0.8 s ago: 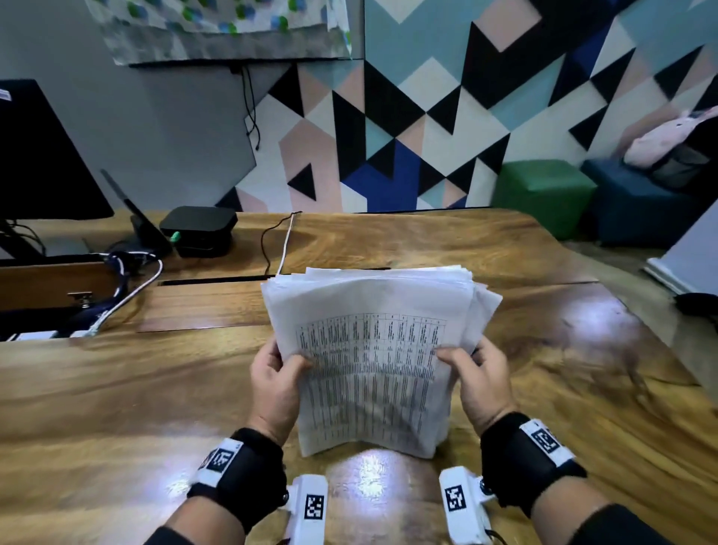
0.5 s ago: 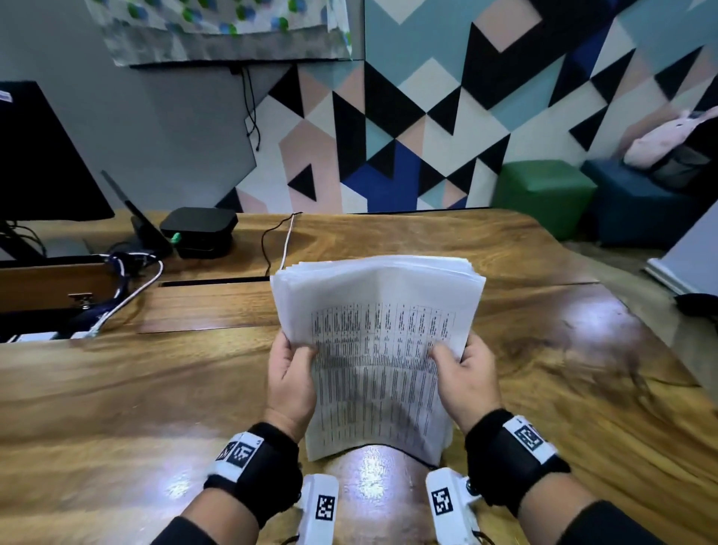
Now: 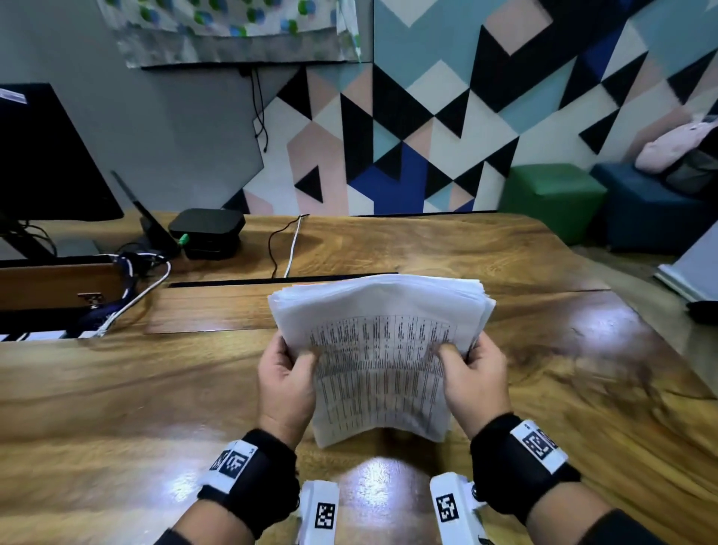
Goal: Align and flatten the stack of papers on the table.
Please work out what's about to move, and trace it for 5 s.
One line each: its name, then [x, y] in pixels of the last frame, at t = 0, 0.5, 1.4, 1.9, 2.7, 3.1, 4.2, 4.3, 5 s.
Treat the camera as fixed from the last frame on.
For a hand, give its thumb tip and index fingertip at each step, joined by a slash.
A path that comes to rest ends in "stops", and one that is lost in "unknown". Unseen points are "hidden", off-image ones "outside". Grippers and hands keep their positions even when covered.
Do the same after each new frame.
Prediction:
stack of printed white papers: [381, 357] [378, 353] [378, 339] [379, 335] [381, 380] [378, 375] [393, 347] [392, 350] [387, 414]
left hand: [311, 351]/[317, 334] [308, 350]/[313, 336] [266, 314]/[251, 268] [284, 354]/[278, 342] [283, 351]/[288, 349] [346, 296]/[337, 300] [319, 358]/[326, 341] [320, 364]/[330, 345] [328, 391]/[335, 393]
right hand: [438, 346]/[437, 341] [439, 347]/[434, 332] [442, 315]/[434, 304] [474, 326]/[475, 321] [478, 369]/[483, 358] [416, 336]/[408, 336] [459, 353]/[454, 336] [451, 366]/[447, 348] [445, 393]/[436, 397]

